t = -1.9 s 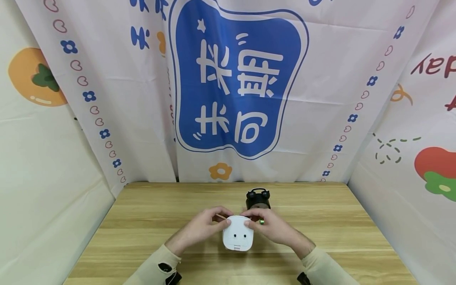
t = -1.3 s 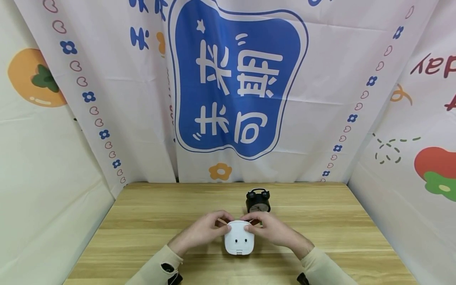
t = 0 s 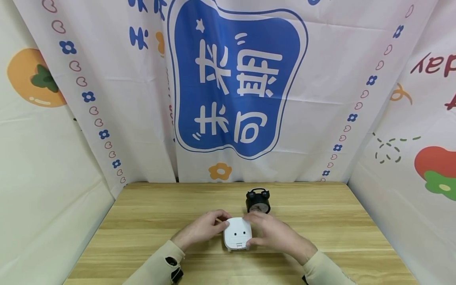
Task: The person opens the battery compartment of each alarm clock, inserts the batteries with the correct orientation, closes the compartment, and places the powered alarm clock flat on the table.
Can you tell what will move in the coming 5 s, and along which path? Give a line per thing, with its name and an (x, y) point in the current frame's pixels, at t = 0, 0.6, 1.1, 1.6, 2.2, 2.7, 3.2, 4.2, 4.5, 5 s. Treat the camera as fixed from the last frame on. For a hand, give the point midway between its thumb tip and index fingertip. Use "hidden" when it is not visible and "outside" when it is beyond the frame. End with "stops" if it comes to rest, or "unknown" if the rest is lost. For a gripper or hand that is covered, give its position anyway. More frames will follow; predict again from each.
white battery cover: (239, 245) (238, 245) (239, 243) (240, 243) (240, 244) (240, 244) (239, 244) (241, 235) (239, 231) (238, 230)
left hand: (224, 222) (224, 223) (226, 226) (229, 234) stops

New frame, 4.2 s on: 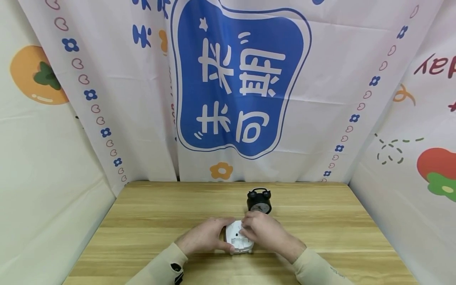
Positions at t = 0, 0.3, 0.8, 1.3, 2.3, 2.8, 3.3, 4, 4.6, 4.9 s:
white battery cover: (242, 234) (240, 230) (239, 229) (236, 229) (234, 227) (238, 225) (252, 221) (272, 218) (280, 218) (281, 219)
right hand: (235, 230) (234, 228) (237, 227) (234, 229) (234, 227) (236, 224) (244, 217) (264, 218) (275, 219) (276, 222)

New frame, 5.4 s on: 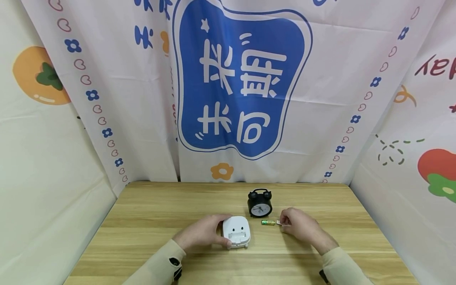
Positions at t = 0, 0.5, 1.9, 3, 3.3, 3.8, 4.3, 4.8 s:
green and gold battery: (268, 222) (268, 222) (266, 224) (263, 225) (260, 225) (255, 224) (247, 228) (244, 232)
right hand: (275, 227) (269, 220) (263, 226) (260, 226) (257, 224) (252, 224) (245, 227) (240, 230)

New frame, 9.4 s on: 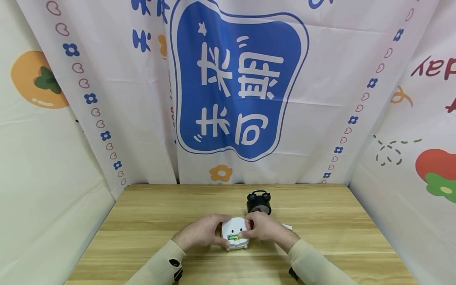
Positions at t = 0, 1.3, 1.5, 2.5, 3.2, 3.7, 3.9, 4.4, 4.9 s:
white battery cover: (287, 226) (287, 226) (287, 226) (287, 226) (282, 225) (281, 222) (281, 221) (281, 219) (275, 220)
right hand: (239, 233) (251, 224) (256, 222) (273, 220) (275, 226) (276, 223) (277, 221) (274, 220) (269, 222)

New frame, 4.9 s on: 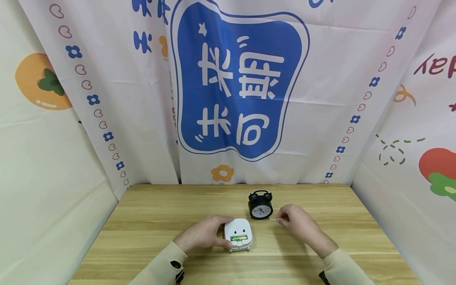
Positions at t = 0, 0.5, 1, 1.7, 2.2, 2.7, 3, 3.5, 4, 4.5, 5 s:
white battery cover: (276, 220) (266, 222) (256, 225) (246, 230) (242, 232) (239, 233) (237, 234) (235, 236) stops
right hand: (270, 222) (261, 224) (252, 227) (243, 231) (239, 233) (237, 233) (235, 236) stops

